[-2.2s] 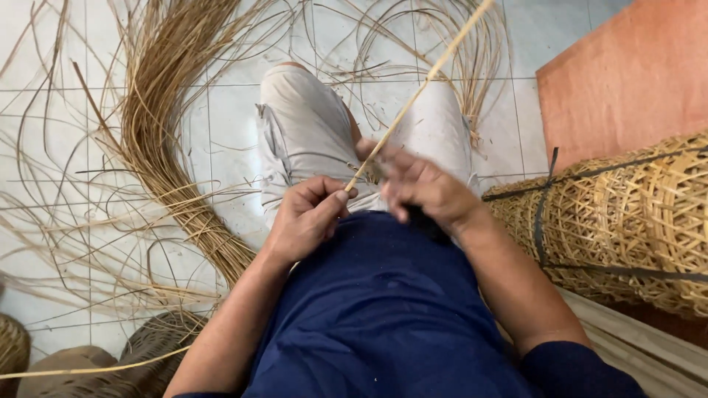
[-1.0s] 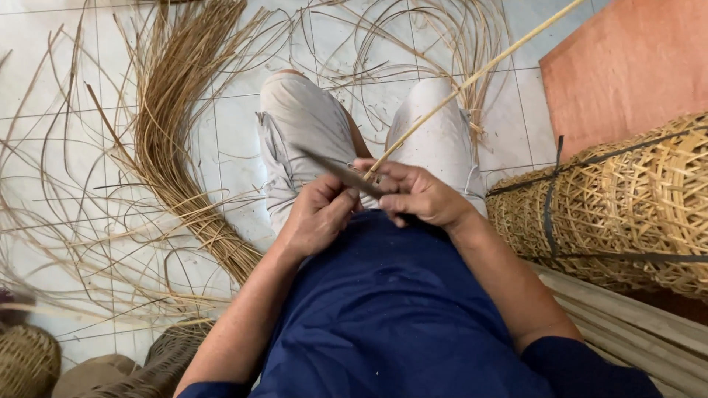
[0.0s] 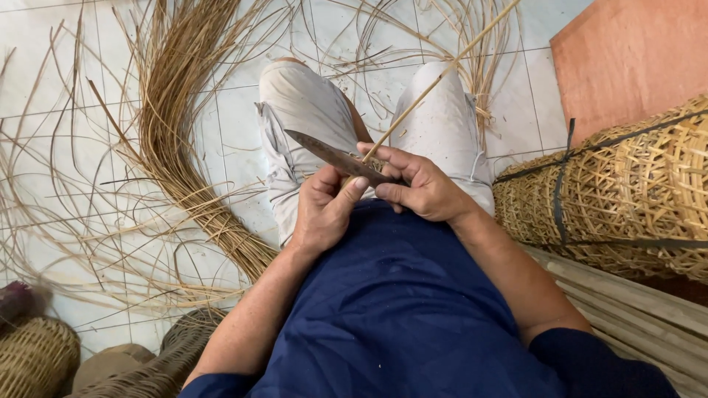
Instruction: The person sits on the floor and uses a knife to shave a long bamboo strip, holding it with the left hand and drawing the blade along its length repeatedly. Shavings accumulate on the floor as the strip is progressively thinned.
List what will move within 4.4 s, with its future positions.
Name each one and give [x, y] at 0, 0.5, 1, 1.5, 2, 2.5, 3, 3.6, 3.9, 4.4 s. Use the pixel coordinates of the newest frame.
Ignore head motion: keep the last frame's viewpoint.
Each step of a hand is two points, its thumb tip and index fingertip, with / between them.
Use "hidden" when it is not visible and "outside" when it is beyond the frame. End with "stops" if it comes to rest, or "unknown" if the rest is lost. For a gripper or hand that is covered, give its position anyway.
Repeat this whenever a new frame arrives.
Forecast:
knife with black handle: [356, 168] [350, 173] [350, 175] [347, 176] [345, 179] [340, 179] [344, 181] [438, 126] [361, 175] [408, 156]
long thin bamboo strip: [365, 161] [359, 165] [360, 167] [356, 169] [355, 170] [354, 170] [350, 173] [340, 170] [349, 162] [353, 173]
left hand: [367, 175]/[366, 173] [355, 182]/[355, 187] [359, 181]/[361, 187] [361, 183]/[367, 196] [361, 184]/[362, 196] [352, 186]/[349, 203] [356, 186]/[358, 188] [333, 178]/[345, 168] [340, 169]/[351, 185] [345, 184]/[356, 183]
right hand: [378, 191]/[362, 146] [366, 193]/[355, 157] [369, 195]/[356, 158] [367, 194]/[355, 146] [362, 198]/[360, 160] [360, 195]/[346, 169] [367, 195]/[354, 150] [438, 130]/[430, 90] [382, 195]/[366, 144] [404, 155]/[384, 123]

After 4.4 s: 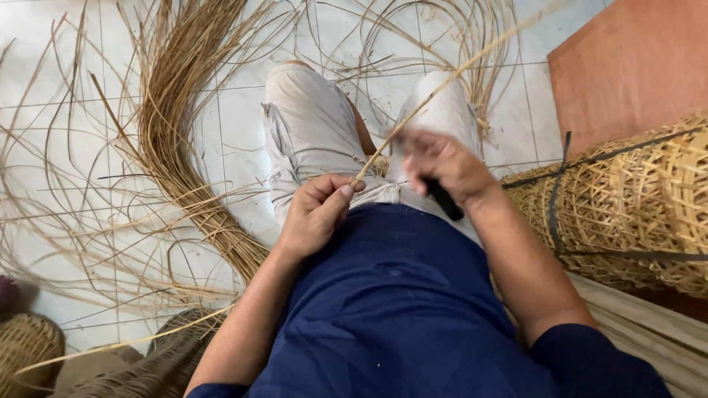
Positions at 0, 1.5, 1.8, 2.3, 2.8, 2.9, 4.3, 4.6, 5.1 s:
knife with black handle: [414, 161] [420, 163] [431, 162] [426, 164] [390, 188] [374, 190] [398, 177] [351, 184] [355, 180]
long thin bamboo strip: [358, 177] [349, 197] [334, 208] [347, 200] [358, 189] [357, 189] [361, 177] [357, 176] [356, 171]
left hand: [350, 188]/[360, 187] [341, 205]/[345, 208] [317, 220]/[318, 229] [340, 213]/[338, 217] [356, 198]/[353, 194] [360, 195]/[354, 197] [354, 186]/[358, 181] [358, 179]/[366, 177] [356, 179]/[362, 185]
right hand: [409, 161]/[391, 129] [423, 169]/[406, 146] [434, 169]/[416, 143] [425, 173]/[406, 142] [394, 198]/[372, 171] [391, 200]/[368, 173] [397, 178]/[384, 148] [373, 203]/[351, 166] [376, 199]/[354, 154]

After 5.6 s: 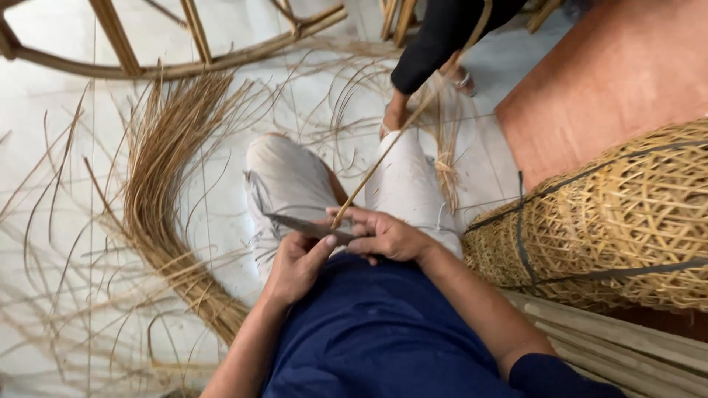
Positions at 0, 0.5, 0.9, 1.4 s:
knife with black handle: [330, 233] [326, 232] [321, 230] [316, 226]
long thin bamboo strip: [334, 226] [330, 222] [324, 220] [318, 216]
left hand: [340, 233]/[344, 234] [327, 235]/[335, 234] [319, 234]/[324, 243] [312, 225]/[321, 245]
right hand: [349, 247]/[326, 211] [345, 245]/[326, 207] [339, 243]/[323, 211] [332, 243]/[321, 206]

